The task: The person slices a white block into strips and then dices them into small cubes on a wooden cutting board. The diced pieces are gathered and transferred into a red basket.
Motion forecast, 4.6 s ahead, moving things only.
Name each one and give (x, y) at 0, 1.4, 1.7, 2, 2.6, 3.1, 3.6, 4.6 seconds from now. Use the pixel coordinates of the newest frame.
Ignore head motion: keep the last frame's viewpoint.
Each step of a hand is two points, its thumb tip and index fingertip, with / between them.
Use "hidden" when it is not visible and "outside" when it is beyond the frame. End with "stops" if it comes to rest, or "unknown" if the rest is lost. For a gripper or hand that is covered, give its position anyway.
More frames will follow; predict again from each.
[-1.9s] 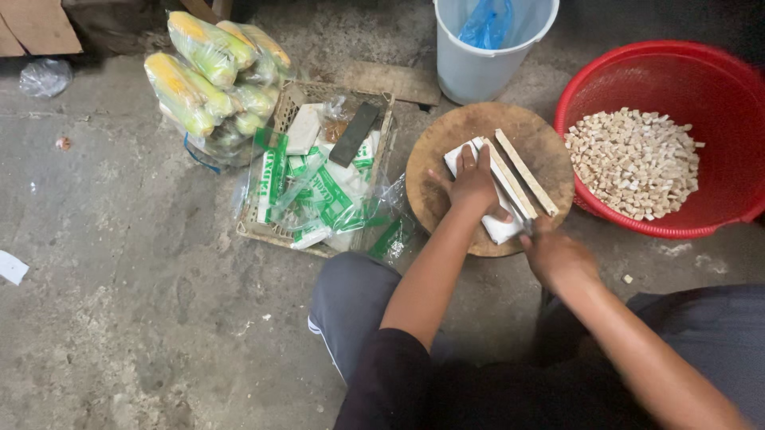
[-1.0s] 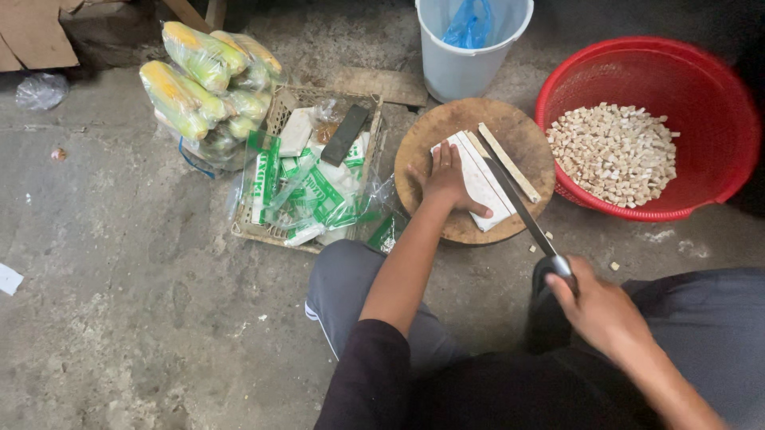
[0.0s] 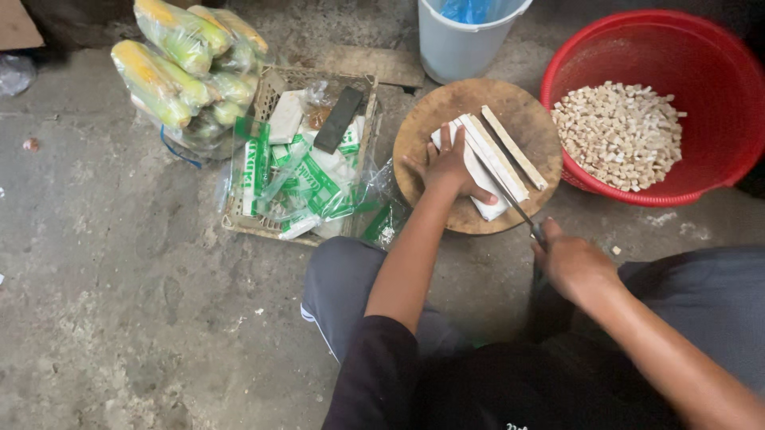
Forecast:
large knife with wooden handle: (521, 213) (491, 184) (543, 247) (617, 288) (496, 190) (495, 195) (603, 299) (494, 189)
white tempeh block: (479, 167) (481, 161) (484, 162) (488, 163) (490, 160) (486, 162) (490, 162) (495, 158)
right hand: (533, 246)/(549, 233) (497, 201)/(511, 199) (557, 284)/(573, 277) (630, 325)/(647, 310) (508, 217)/(522, 204) (507, 220)/(521, 213) (619, 333)/(631, 320) (506, 211)/(519, 204)

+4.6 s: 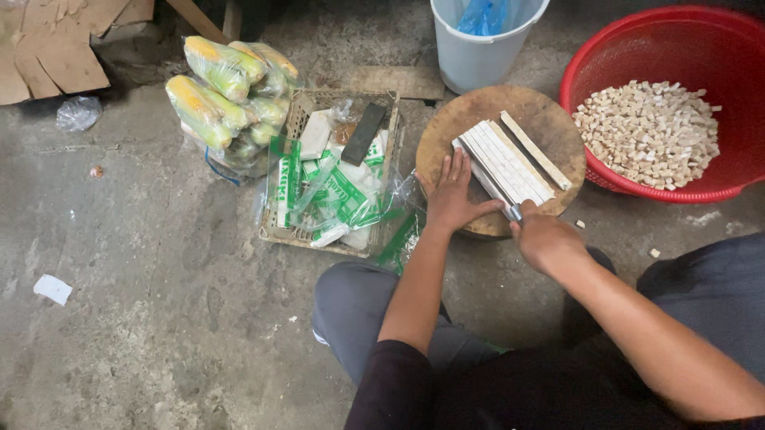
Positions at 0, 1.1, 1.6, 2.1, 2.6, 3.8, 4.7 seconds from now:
large knife with wooden handle: (502, 201) (563, 272) (601, 171) (542, 133) stops
white tempeh block: (503, 170) (499, 172) (495, 172) (491, 171) (492, 174) (479, 182) (469, 179)
long cream-colored tempeh strip: (535, 150) (535, 150) (535, 150) (516, 144) (512, 150) hidden hidden
left hand: (502, 209)/(462, 154) (502, 212)/(459, 155) (483, 164)/(452, 154) (452, 153)/(453, 161) (450, 157)/(457, 166) (478, 144)/(464, 172) (504, 194)/(487, 146)
right hand: (513, 222)/(528, 215) (577, 308)/(591, 300) (609, 194)/(623, 190) (534, 154)/(538, 138) (519, 161)/(525, 151) (498, 211)/(489, 189) (485, 220)/(478, 204)

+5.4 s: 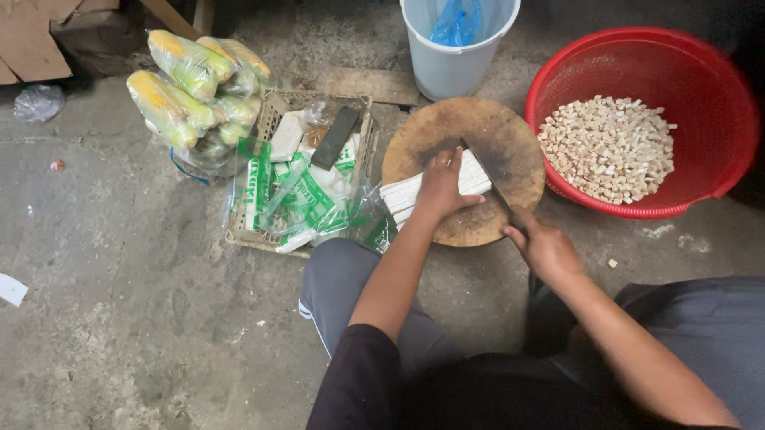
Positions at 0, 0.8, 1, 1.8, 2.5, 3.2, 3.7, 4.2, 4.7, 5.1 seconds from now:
large knife with wooden handle: (502, 201) (506, 200) (501, 203) (498, 206) (503, 207) (491, 199) (497, 201) (496, 205) (484, 190) (496, 213)
left hand: (482, 201)/(458, 145) (475, 194)/(471, 164) (475, 194)/(471, 163) (474, 193)/(466, 168) (469, 196)/(463, 167) (472, 198)/(465, 170) (467, 200)/(464, 174) (467, 198)/(461, 169) (469, 198)/(462, 169) (470, 204)/(463, 173)
right hand: (505, 232)/(516, 206) (514, 226)/(519, 204) (513, 243)/(511, 214) (508, 245)/(508, 211) (514, 241)/(513, 211) (497, 239)/(497, 205) (506, 236)/(506, 204) (504, 239)/(504, 208) (490, 229)/(491, 198) (507, 254)/(508, 222)

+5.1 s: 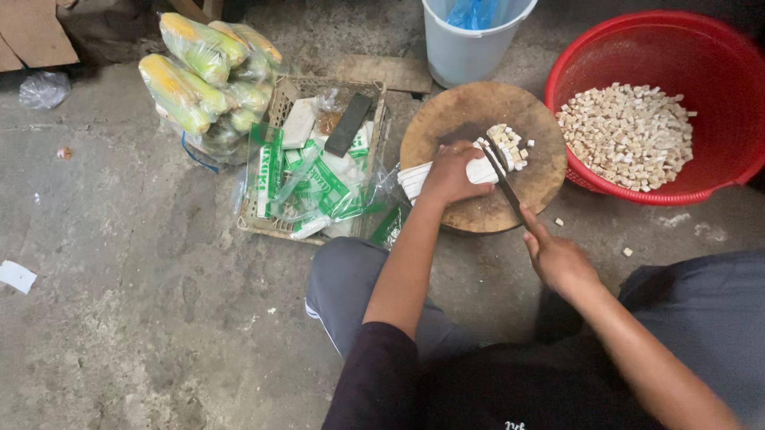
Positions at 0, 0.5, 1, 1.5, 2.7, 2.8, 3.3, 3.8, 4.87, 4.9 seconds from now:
large knife with wooden handle: (513, 198) (506, 192) (503, 189) (505, 182) (506, 185) (505, 182) (505, 197) (510, 211) (505, 180) (506, 180)
left hand: (487, 189)/(480, 157) (483, 186)/(477, 157) (485, 187)/(476, 159) (478, 185)/(473, 155) (482, 187)/(475, 164) (480, 194)/(474, 166) (478, 193)/(476, 166) (479, 191)/(477, 164) (469, 213)/(468, 138) (468, 212)/(464, 139)
right hand: (525, 238)/(526, 206) (519, 235)/(519, 202) (511, 229)/(513, 196) (516, 211)/(516, 180) (513, 208)/(513, 180) (515, 210)/(515, 181) (513, 236)/(514, 202) (523, 256)/(523, 220) (518, 209)/(517, 181) (518, 209)/(517, 181)

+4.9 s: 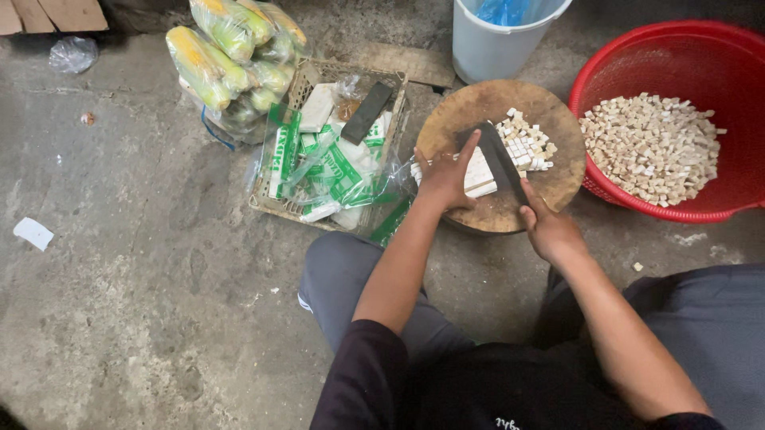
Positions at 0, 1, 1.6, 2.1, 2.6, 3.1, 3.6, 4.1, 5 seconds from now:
white tempeh block: (454, 174) (470, 167) (468, 168) (468, 167) (468, 166) (464, 171) stops
left hand: (472, 208)/(475, 133) (491, 194)/(474, 144) (492, 192)/(491, 147) (494, 191)/(489, 149) (493, 190)/(488, 149) (492, 190)/(488, 150) (494, 189)/(485, 149) (499, 191)/(487, 156) (485, 191)/(480, 160)
right hand: (524, 209)/(525, 181) (534, 211)/(534, 181) (532, 224)/(533, 192) (533, 224)/(532, 192) (528, 213)/(528, 181) (514, 213)/(515, 181) (524, 210)/(525, 181) (517, 219)/(520, 185) (517, 219)/(520, 189)

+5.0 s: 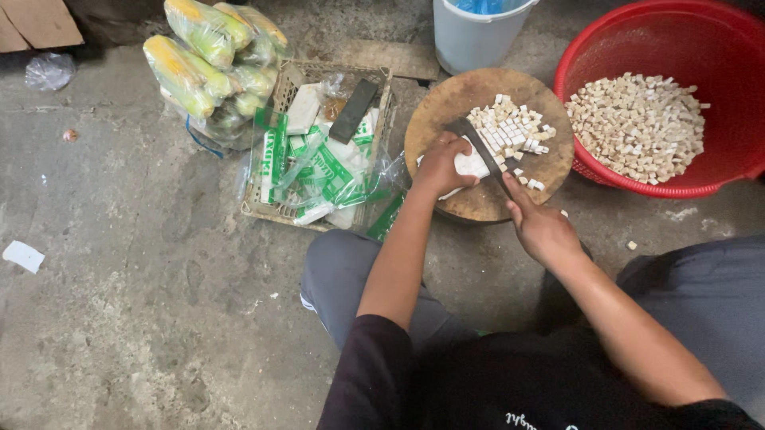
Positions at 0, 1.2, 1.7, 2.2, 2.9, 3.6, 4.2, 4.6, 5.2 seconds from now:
right hand: (508, 209)/(509, 179) (507, 201)/(507, 170) (494, 211)/(493, 178) (504, 213)/(504, 183) (497, 220)/(496, 187) (500, 206)/(500, 178) (506, 195)/(504, 165) (502, 196)/(500, 166) (511, 206)/(510, 175)

